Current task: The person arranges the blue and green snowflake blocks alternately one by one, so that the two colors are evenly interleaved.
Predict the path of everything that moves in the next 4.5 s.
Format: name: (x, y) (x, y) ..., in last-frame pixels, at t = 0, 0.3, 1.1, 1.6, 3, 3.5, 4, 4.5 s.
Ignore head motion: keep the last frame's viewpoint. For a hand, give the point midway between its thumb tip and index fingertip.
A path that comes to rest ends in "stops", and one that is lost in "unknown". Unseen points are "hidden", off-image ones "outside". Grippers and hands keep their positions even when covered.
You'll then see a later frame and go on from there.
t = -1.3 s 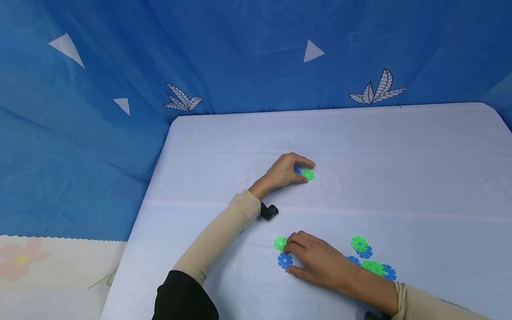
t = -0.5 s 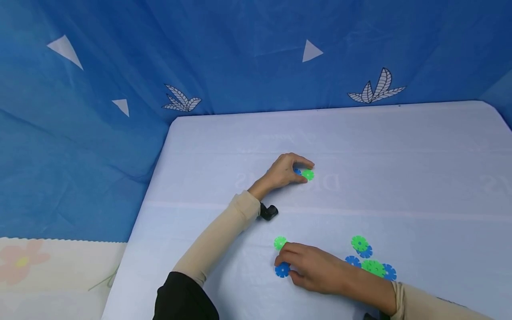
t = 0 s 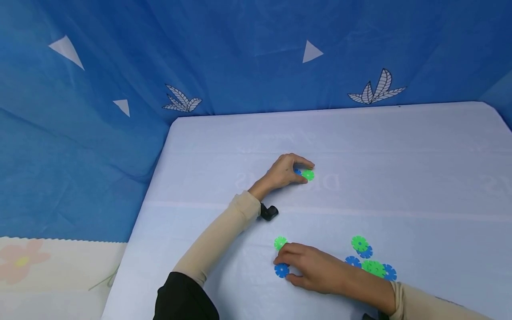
blue snowflake block: (282, 269) (284, 271) (298, 252) (304, 245) (311, 214) (317, 200) (320, 190) (322, 181)
right hand: (281, 277) (283, 278) (296, 256) (303, 248) (311, 217) (317, 202) (321, 190) (322, 181)

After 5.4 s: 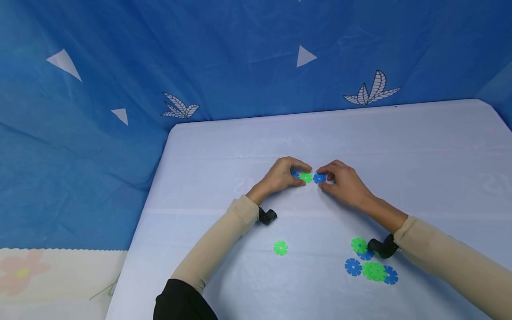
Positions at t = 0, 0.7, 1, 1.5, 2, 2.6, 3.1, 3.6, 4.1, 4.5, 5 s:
green snowflake block: (281, 248) (281, 248) (281, 248) (281, 248) (281, 248) (280, 254) (282, 255) (292, 254) (304, 246) (311, 238) (318, 226)
left hand: (310, 177) (310, 177) (310, 177) (310, 178) (316, 177) (325, 177) stops
right hand: (320, 178) (320, 179) (323, 178) (302, 235) (281, 253) (280, 257) (282, 258) (292, 259) (303, 251) (309, 241) (317, 229)

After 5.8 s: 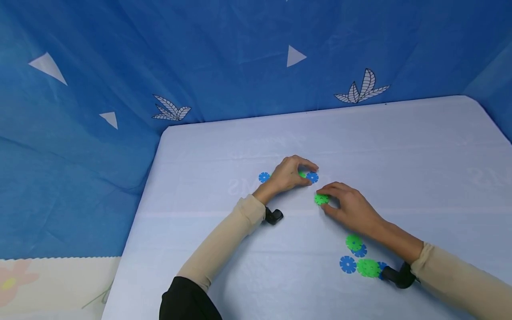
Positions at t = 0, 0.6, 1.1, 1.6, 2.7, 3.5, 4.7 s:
green snowflake block: (322, 199) (326, 188) (325, 182) (325, 178) stops
left hand: (316, 177) (316, 177) (316, 177) (317, 177) (317, 177) (328, 177) (332, 178)
right hand: (321, 200) (325, 189) (326, 184) (326, 180) (340, 196) (364, 240) (358, 250)

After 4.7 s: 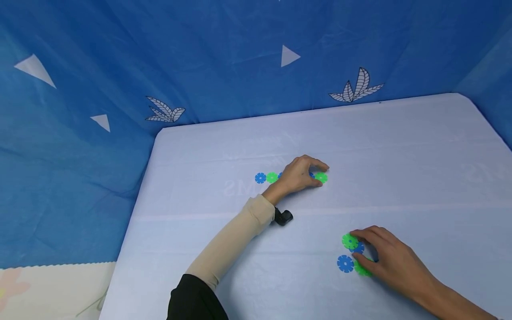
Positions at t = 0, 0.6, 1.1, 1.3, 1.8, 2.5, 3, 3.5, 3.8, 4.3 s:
blue snowflake block: (358, 249) (362, 245) (363, 246) (363, 246) (365, 237) (356, 220) (346, 206) (339, 194) (338, 189) (335, 181)
right hand: (354, 249) (359, 248) (360, 249) (360, 250) (363, 242) (356, 223) (345, 208) (339, 195) (338, 189) (336, 180)

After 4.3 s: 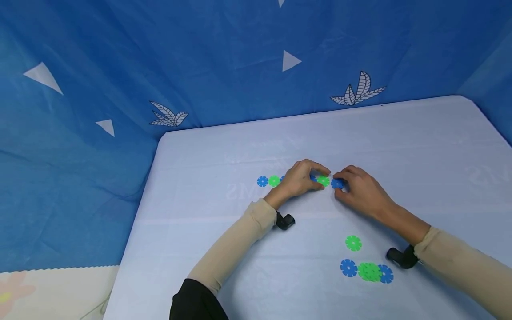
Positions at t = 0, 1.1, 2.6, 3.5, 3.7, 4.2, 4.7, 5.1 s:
left hand: (329, 181) (329, 181) (330, 181) (332, 182) (339, 180) (345, 180) stops
right hand: (338, 184) (337, 181) (358, 214) (354, 248) stops

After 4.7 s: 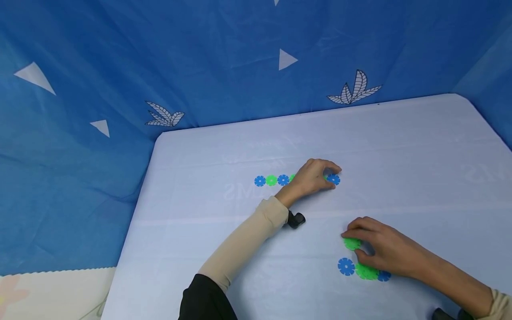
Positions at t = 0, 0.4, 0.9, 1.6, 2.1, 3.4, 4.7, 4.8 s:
green snowflake block: (352, 243) (354, 240) (353, 229) (353, 208) (351, 197) (348, 180) stops
right hand: (351, 248) (352, 245) (351, 234) (351, 213) (350, 201) (348, 181) (351, 182) (353, 185)

